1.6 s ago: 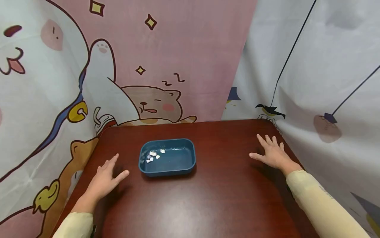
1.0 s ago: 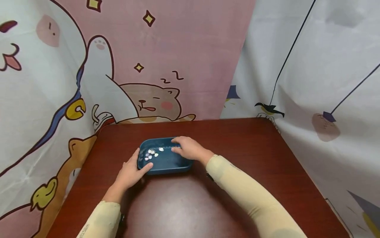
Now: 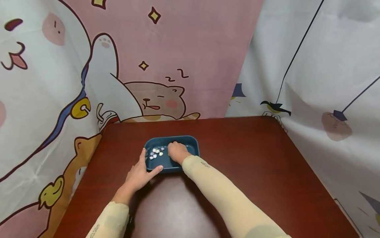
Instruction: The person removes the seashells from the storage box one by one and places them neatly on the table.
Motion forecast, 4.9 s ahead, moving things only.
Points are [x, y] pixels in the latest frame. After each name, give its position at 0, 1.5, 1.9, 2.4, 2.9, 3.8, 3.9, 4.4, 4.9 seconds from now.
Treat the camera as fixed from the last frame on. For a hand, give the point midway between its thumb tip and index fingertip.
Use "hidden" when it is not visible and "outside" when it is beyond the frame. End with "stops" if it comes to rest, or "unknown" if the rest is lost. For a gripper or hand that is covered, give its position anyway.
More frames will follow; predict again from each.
right hand: [174, 151] [213, 151] [211, 153] [211, 136] [165, 150] [168, 154] [169, 154] [173, 153] [174, 150]

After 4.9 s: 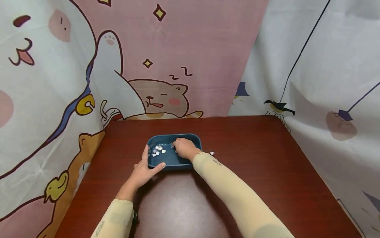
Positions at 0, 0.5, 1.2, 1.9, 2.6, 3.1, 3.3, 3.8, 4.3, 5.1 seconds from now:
purple seashell: [172, 146] [171, 149] [171, 148] [194, 151] [217, 154] stops
cream seashell: [164, 151] [164, 151] [164, 151] [164, 151] [164, 151] [164, 151] [164, 151] [169, 155] [173, 159] [224, 154]

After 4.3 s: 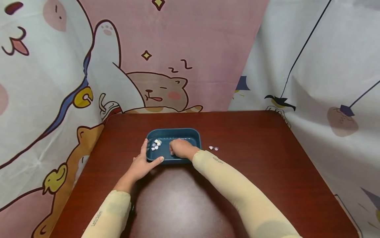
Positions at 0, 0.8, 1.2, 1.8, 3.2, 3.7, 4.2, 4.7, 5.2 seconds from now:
cream seashell: [172, 154] [224, 150] stops
white seashell: [159, 144] [159, 144] [159, 144] [159, 144] hidden hidden [230, 149] [227, 149] [225, 149]
right hand: [176, 153] [227, 152] [224, 151] [223, 140] [167, 148] [202, 135] [233, 149] [230, 151] [229, 152]

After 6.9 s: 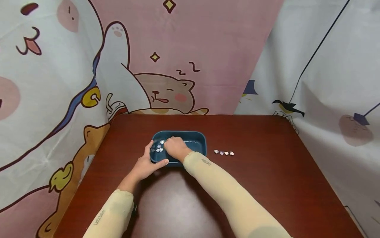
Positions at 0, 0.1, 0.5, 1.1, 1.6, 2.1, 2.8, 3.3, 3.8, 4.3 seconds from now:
right hand: [171, 147] [174, 149] [187, 146] [236, 143] [246, 152] [241, 156] [209, 139] [163, 146] [175, 148] [181, 152]

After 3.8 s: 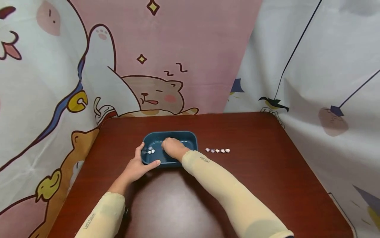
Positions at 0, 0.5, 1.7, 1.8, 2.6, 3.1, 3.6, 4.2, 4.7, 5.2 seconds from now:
white seashell: [153, 151] [153, 151] [153, 151] [153, 151] [153, 151] [153, 151] [183, 145] [225, 136] [240, 151] [239, 151]
right hand: [167, 149] [172, 152] [238, 146] [238, 147] [234, 137] [167, 148] [158, 152] [227, 139] [244, 153] [218, 140]

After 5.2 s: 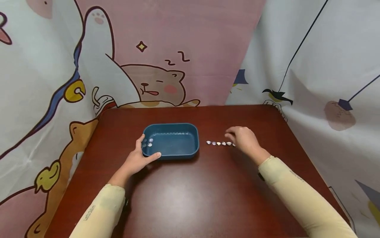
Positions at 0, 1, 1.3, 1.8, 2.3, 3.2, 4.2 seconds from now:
purple seashell: [151, 140] [220, 140] [247, 140] [246, 145] stops
white seashell: [150, 145] [150, 145] [150, 145] [150, 145] [150, 145] [170, 137] hidden
right hand: [220, 134] [179, 138] [247, 139] [250, 147] [203, 127] [177, 136] unknown

